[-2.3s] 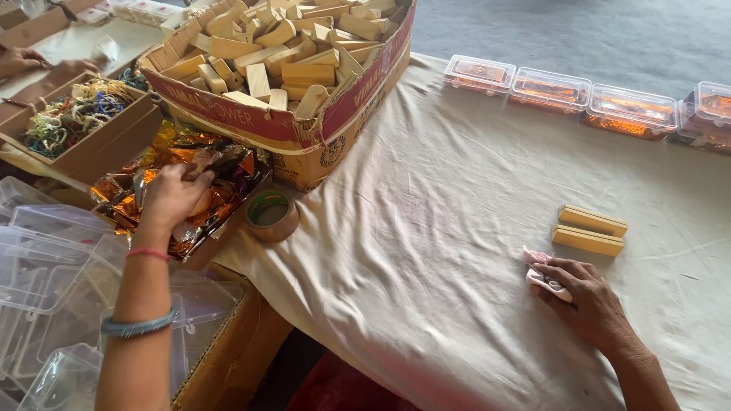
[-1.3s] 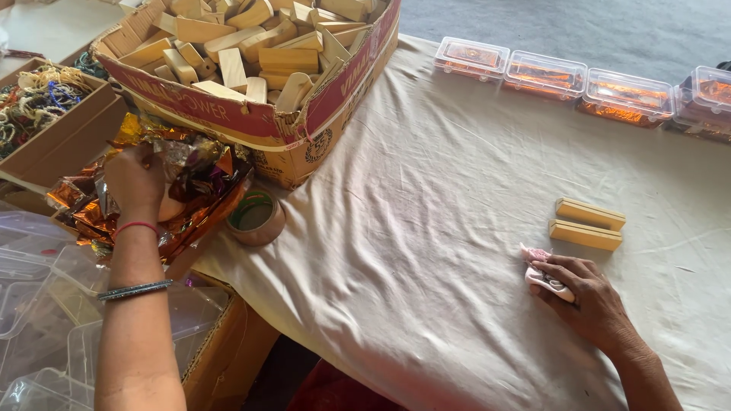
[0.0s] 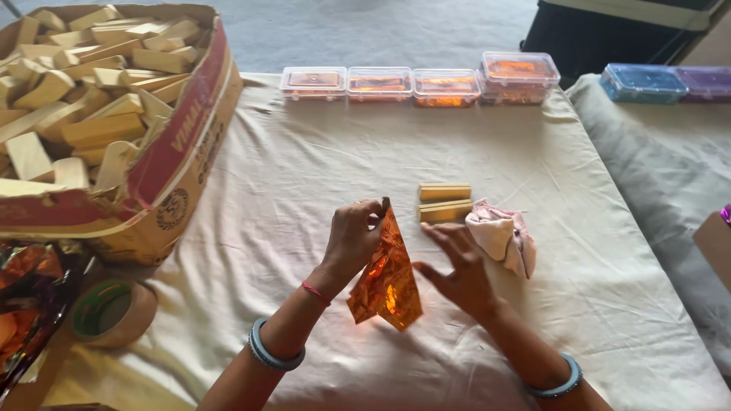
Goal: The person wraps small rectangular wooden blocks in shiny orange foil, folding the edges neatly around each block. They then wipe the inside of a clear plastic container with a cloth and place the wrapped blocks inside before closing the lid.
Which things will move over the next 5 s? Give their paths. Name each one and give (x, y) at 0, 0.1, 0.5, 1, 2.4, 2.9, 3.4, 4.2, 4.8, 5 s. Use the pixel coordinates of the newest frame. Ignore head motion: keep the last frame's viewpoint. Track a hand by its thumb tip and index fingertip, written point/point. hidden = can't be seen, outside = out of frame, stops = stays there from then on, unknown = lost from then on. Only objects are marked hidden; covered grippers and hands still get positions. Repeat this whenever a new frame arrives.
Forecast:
orange and silver foil sheet: (386, 274) (391, 269) (398, 262) (395, 259) (388, 247) (389, 227) (396, 254) (386, 261) (396, 253) (397, 253)
left hand: (391, 212)/(391, 208) (400, 205)/(396, 211) (390, 201)/(387, 200) (368, 204)/(371, 206) (359, 212)/(353, 220) (358, 211)/(355, 216) (360, 211)/(352, 216) (377, 209)/(376, 208) (429, 272)/(419, 226) (430, 272)/(421, 227)
right hand: (421, 255)/(437, 222) (410, 271)/(421, 229) (405, 295)/(428, 226) (417, 260)/(419, 234) (407, 263)/(407, 246) (407, 246)/(406, 211) (432, 317)/(424, 311) (377, 277)/(375, 244) (458, 225)/(465, 208) (457, 227)/(464, 207)

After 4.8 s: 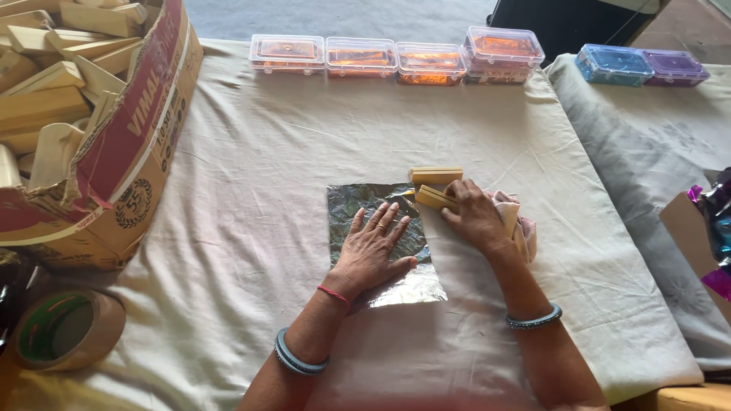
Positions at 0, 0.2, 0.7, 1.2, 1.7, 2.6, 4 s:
orange and silver foil sheet: (383, 243) (383, 243) (377, 236) (361, 241) (360, 242) (371, 226) (373, 235)
small rectangular wooden block: (437, 199) (440, 200) (378, 202) (358, 208) (354, 213) (361, 211) (371, 216)
left hand: (417, 262)/(406, 215) (419, 262)/(407, 216) (389, 254)/(386, 224) (337, 198)/(339, 194) (334, 205)/(338, 186) (370, 248)/(348, 225) (356, 227)/(356, 205)
right hand: (443, 213)/(449, 196) (443, 214)/(450, 195) (388, 208)/(386, 192) (370, 213)/(368, 200) (368, 219)/(356, 199) (372, 193)/(373, 188) (379, 213)/(382, 194)

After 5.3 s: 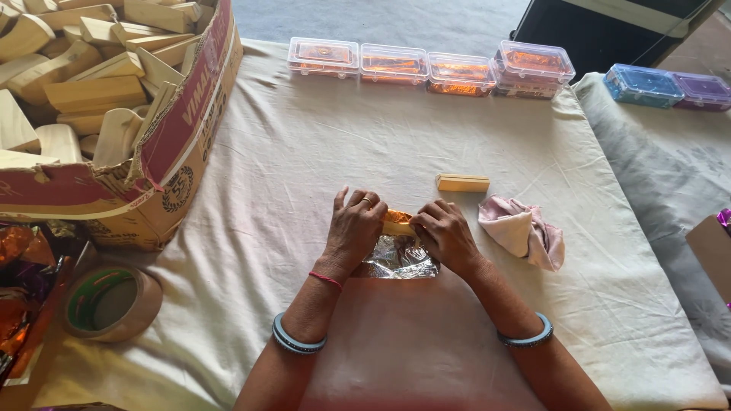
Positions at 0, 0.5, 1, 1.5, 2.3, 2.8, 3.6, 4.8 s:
left hand: (380, 221)/(383, 208) (377, 220)/(379, 217) (379, 221)/(379, 217) (387, 213)/(382, 192) (387, 224)/(387, 199) (381, 219)/(388, 199) (374, 233)/(368, 189) (406, 281)/(391, 275)
right hand: (412, 227)/(414, 224) (419, 212)/(421, 211) (406, 230)/(415, 219) (412, 224)/(419, 210) (416, 225)/(420, 209) (415, 222)/(415, 197) (417, 232)/(413, 212) (415, 232)/(413, 215)

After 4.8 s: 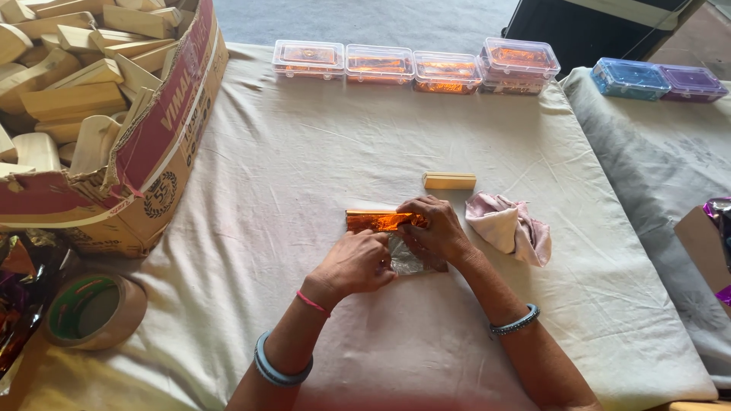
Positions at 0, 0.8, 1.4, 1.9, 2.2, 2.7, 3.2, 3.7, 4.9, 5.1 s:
orange and silver foil sheet: (394, 235) (389, 233) (382, 223) (381, 225) (381, 228) (379, 235) (377, 157) (390, 144) (406, 147) (406, 147)
small rectangular wooden block: (449, 182) (449, 182) (449, 182) (449, 182) (449, 182) (449, 182) (449, 182) (449, 182) (405, 213) (404, 213)
left hand: (393, 277)/(378, 273) (384, 274)/(372, 274) (365, 216)/(359, 210) (361, 225)/(367, 201) (361, 229)/(366, 215) (350, 209)/(343, 208) (336, 206)/(333, 197) (336, 211)/(334, 207) outside outside
right hand: (401, 228)/(399, 211) (404, 226)/(405, 213) (403, 221)/(402, 206) (401, 227)/(400, 217) (397, 234)/(394, 221) (393, 244)/(390, 222) (387, 170)/(387, 155) (395, 158)/(402, 133) (411, 220)/(411, 197) (411, 222)/(410, 198)

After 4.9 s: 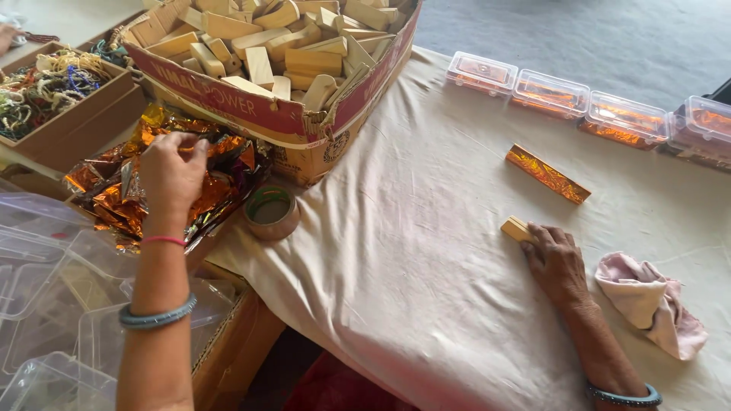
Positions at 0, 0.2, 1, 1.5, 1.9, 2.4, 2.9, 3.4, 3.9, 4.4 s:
orange and silver foil sheet: hidden hidden (194, 151) (166, 75) (425, 216) (468, 223) (496, 234) (480, 218) (476, 254) (472, 259)
small rectangular wooden block: (523, 233) (521, 233) (517, 232) (520, 231) (526, 228) (542, 226) stops
left hand: (204, 139)/(194, 134) (220, 152)/(203, 144) (181, 126)/(177, 139) (225, 97)/(231, 129) (479, 246)/(495, 224) (492, 264)/(499, 257) (501, 286)/(506, 253) (504, 267)/(498, 253) (470, 225)/(486, 230) (470, 223)/(487, 226)
right hand: (523, 245)/(531, 223) (522, 247)/(530, 224) (519, 246)/(526, 225) (520, 246)/(528, 224) (518, 243)/(527, 224) (509, 252)/(530, 221) (537, 242)/(533, 248) (485, 258)/(487, 242) (537, 233)/(500, 229) (517, 248)/(516, 212)

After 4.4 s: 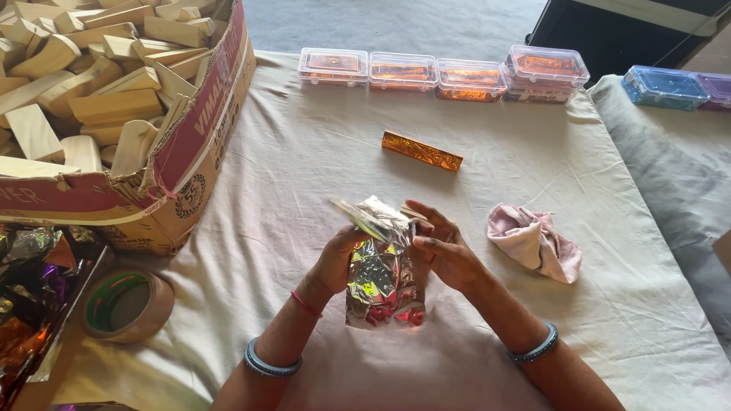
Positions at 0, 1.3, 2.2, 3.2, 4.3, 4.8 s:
orange and silver foil sheet: (384, 263) (372, 254) (395, 243) (397, 249) (404, 248) (405, 255)
small rectangular wooden block: (420, 217) (427, 218) (392, 203) (399, 207) (398, 213) (394, 213)
left hand: (369, 228)/(386, 225) (397, 255)/(389, 218) (419, 248)/(413, 221) (388, 215)/(384, 186) (376, 213)/(358, 156) (369, 202)/(376, 196)
right hand: (417, 238)/(407, 202) (427, 230)/(439, 210) (405, 212)/(409, 200) (421, 196)/(429, 181) (418, 216)/(412, 207) (418, 218)/(418, 208)

